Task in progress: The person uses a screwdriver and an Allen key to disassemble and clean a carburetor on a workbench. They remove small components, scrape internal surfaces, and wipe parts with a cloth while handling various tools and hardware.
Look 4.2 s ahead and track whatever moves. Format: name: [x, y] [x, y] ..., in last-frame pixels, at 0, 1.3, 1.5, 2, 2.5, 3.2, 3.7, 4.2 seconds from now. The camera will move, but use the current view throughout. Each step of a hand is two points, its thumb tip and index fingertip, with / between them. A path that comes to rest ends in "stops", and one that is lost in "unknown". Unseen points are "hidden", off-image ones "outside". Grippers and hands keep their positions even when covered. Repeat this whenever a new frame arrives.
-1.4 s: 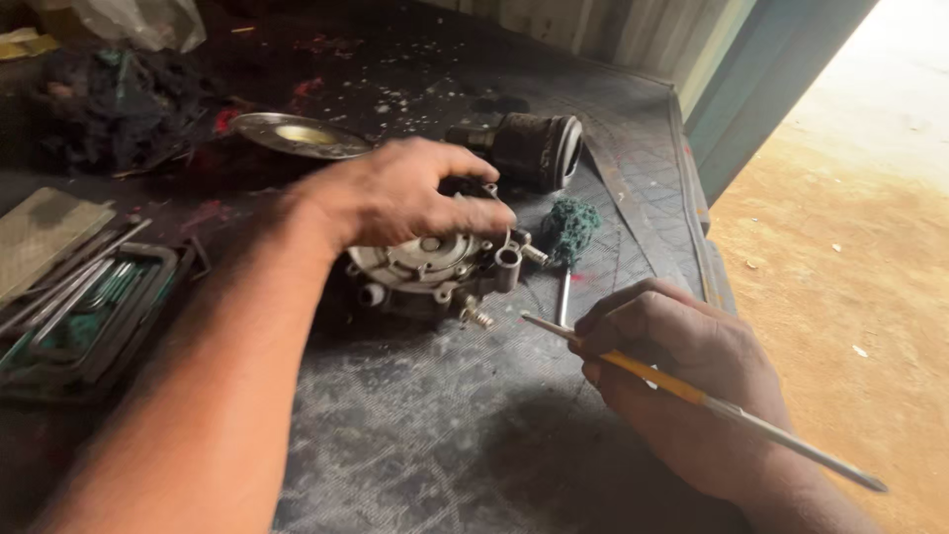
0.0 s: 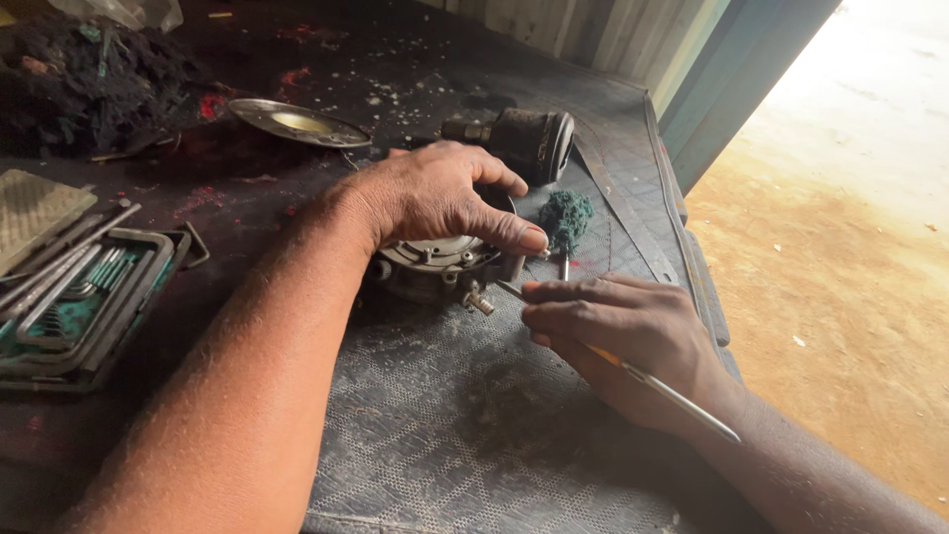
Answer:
yellow-handled thin screwdriver: [620, 365] [627, 342] [627, 339] [631, 328] [634, 325] [625, 343] [625, 342] [630, 326]
right hand: [541, 344]/[533, 325] [541, 329]/[541, 307] [541, 331]/[537, 309] [542, 327]/[538, 305] [542, 326]/[539, 302] [541, 332]/[535, 309] [541, 328]/[537, 309] [545, 323]/[538, 303]

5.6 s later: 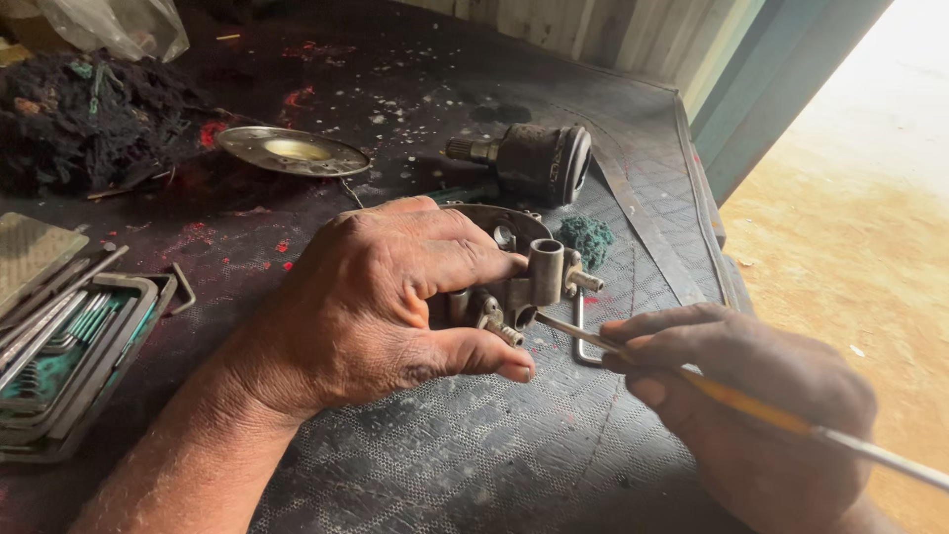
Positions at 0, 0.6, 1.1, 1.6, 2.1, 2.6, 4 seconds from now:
round metal carburetor body: [474, 274] [478, 274] [484, 275] [478, 268] [477, 272] [481, 273] [477, 255]
yellow-handled thin screwdriver: [749, 405] [726, 440] [722, 375] [708, 402] [712, 379] [696, 411] [662, 365]
left hand: [522, 385]/[520, 275] [527, 383]/[522, 279] [533, 381]/[524, 280] [530, 381]/[519, 280] [529, 384]/[518, 281] [530, 380]/[518, 281] [500, 343]/[502, 280]
right hand: [632, 380]/[639, 352] [595, 388]/[602, 368] [608, 353]/[592, 330] [589, 378]/[594, 356] [599, 366]/[592, 351] [577, 375]/[573, 357] [567, 345]/[561, 324]

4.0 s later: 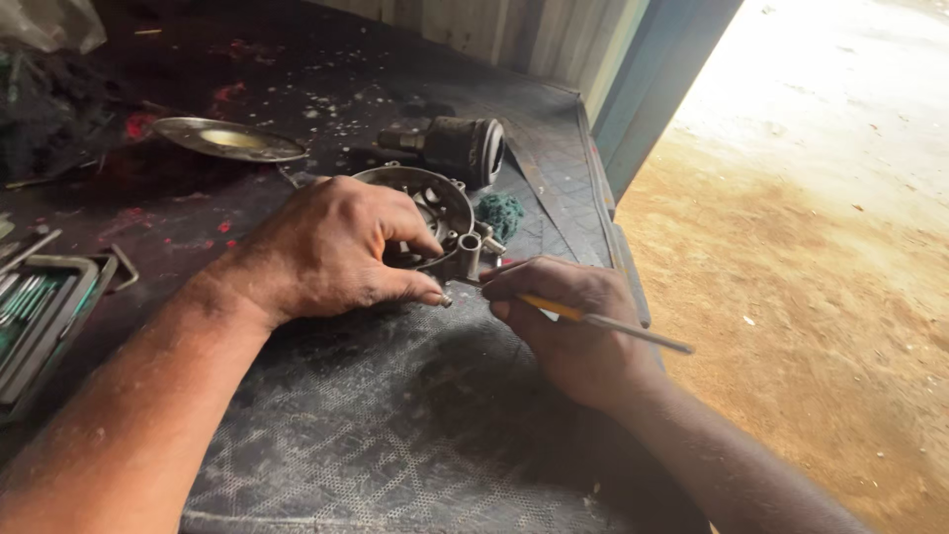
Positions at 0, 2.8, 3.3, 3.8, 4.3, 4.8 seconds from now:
yellow-handled thin screwdriver: [571, 313] hidden hidden [599, 386] [514, 232] [518, 236]
right hand: [494, 304]/[488, 286] [509, 449]/[503, 442] [516, 419]/[501, 404] [515, 336]/[503, 320] [557, 229]/[526, 188] [455, 312]/[455, 286]

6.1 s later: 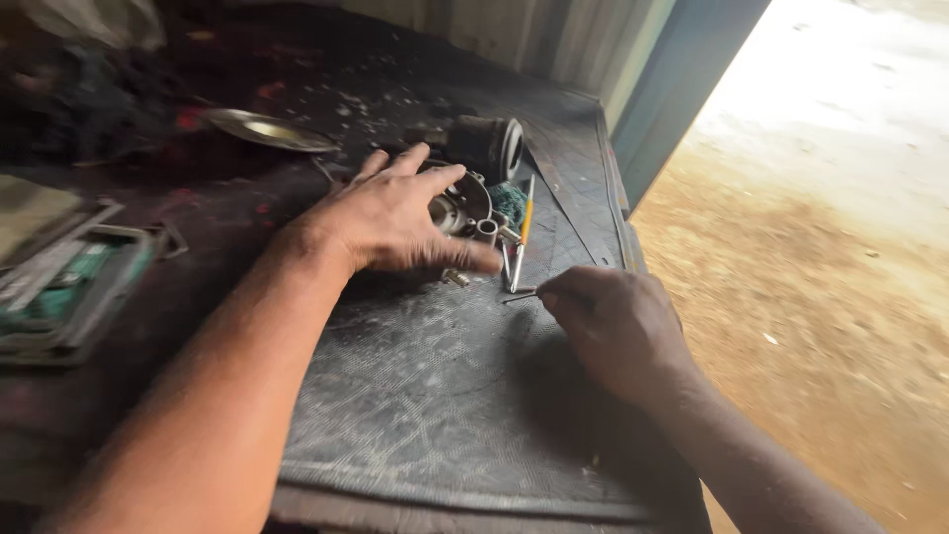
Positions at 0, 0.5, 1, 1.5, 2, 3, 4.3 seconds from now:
round metal carburetor body: [439, 220] [438, 240] [436, 241] [446, 238] stops
thin metal scraper blade: [531, 295] [514, 311] [510, 291] [514, 292] [510, 292] [517, 294] [507, 297]
left hand: [489, 271]/[452, 161] [465, 296]/[465, 202] [421, 219]/[432, 193] [422, 213]/[437, 191] [423, 211]/[437, 193] [433, 211]/[439, 198] [418, 212]/[435, 196]
right hand: [547, 298]/[546, 291] [531, 316]/[532, 311] [527, 303]/[531, 305] [530, 299]/[535, 300] [529, 294]/[529, 287] [530, 303]/[525, 299] [525, 303]/[526, 294]

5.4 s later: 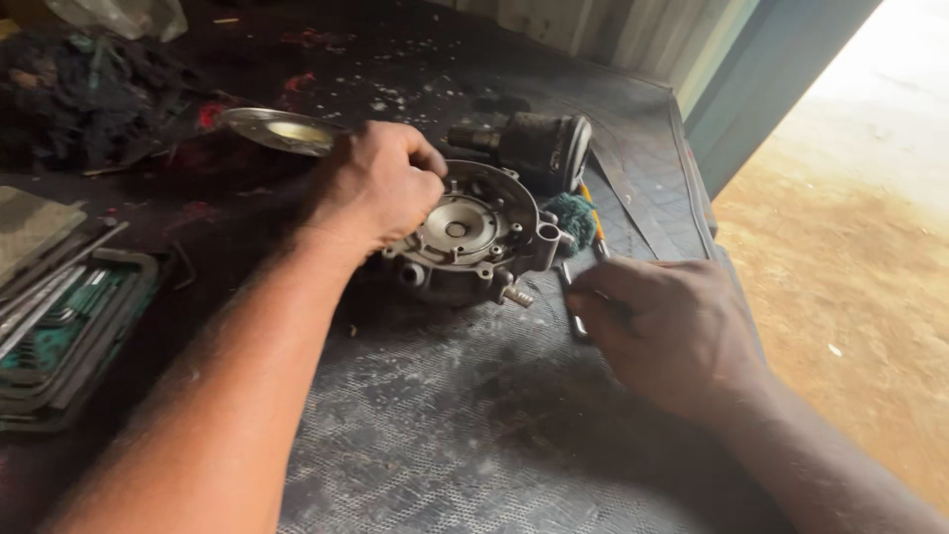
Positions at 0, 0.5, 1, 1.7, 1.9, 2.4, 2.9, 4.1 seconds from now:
left hand: [421, 180]/[437, 175] [405, 187]/[421, 182] [409, 188]/[419, 181] [415, 185]/[425, 178] stops
right hand: [583, 293]/[580, 287] [564, 276]/[564, 270] [561, 284]/[558, 275] [560, 284]/[555, 275] [562, 283]/[558, 280] [563, 279]/[560, 274] [563, 279]/[573, 296] [560, 275]/[564, 275]

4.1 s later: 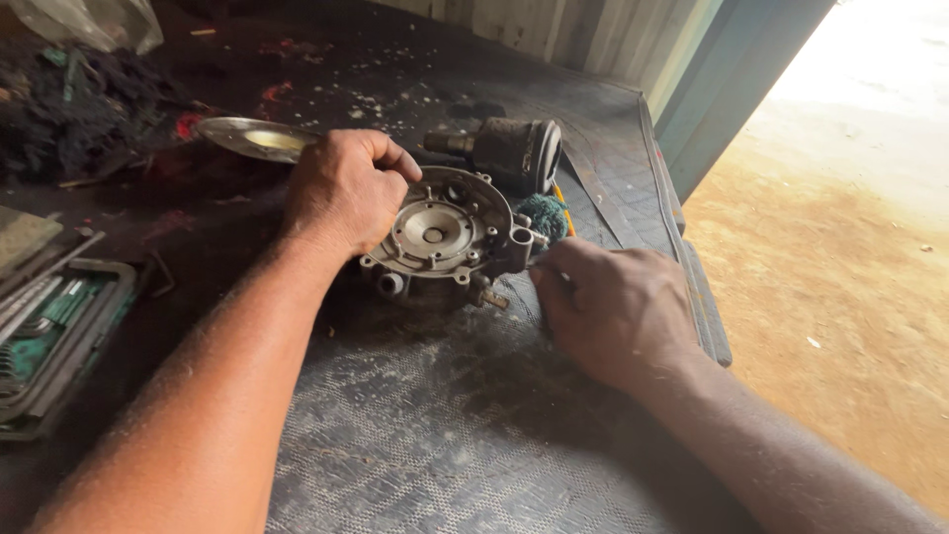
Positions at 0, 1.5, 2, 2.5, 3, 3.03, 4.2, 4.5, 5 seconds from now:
round metal carburetor body: [436, 233] [450, 209] [460, 209] [455, 227] [440, 269] [436, 271] [443, 289] stops
thin metal scraper blade: [528, 267] [549, 229] [603, 210] [608, 214] [583, 263] [586, 271] [546, 280] [526, 288] [555, 277]
left hand: [390, 183]/[412, 183] [466, 244]/[451, 212] [499, 196]/[478, 154] [555, 86]/[482, 140] [528, 173]/[497, 190] [522, 168]/[496, 181] [523, 238]/[503, 211] [522, 239]/[500, 213] [529, 236]/[508, 210]
right hand: [537, 274]/[541, 274] [565, 238]/[567, 234] [626, 228]/[633, 222] [634, 229]/[640, 230] [600, 271]/[606, 264] [599, 275]/[605, 267] [555, 288]/[559, 288] [547, 294]/[544, 288] [574, 284]/[577, 278]

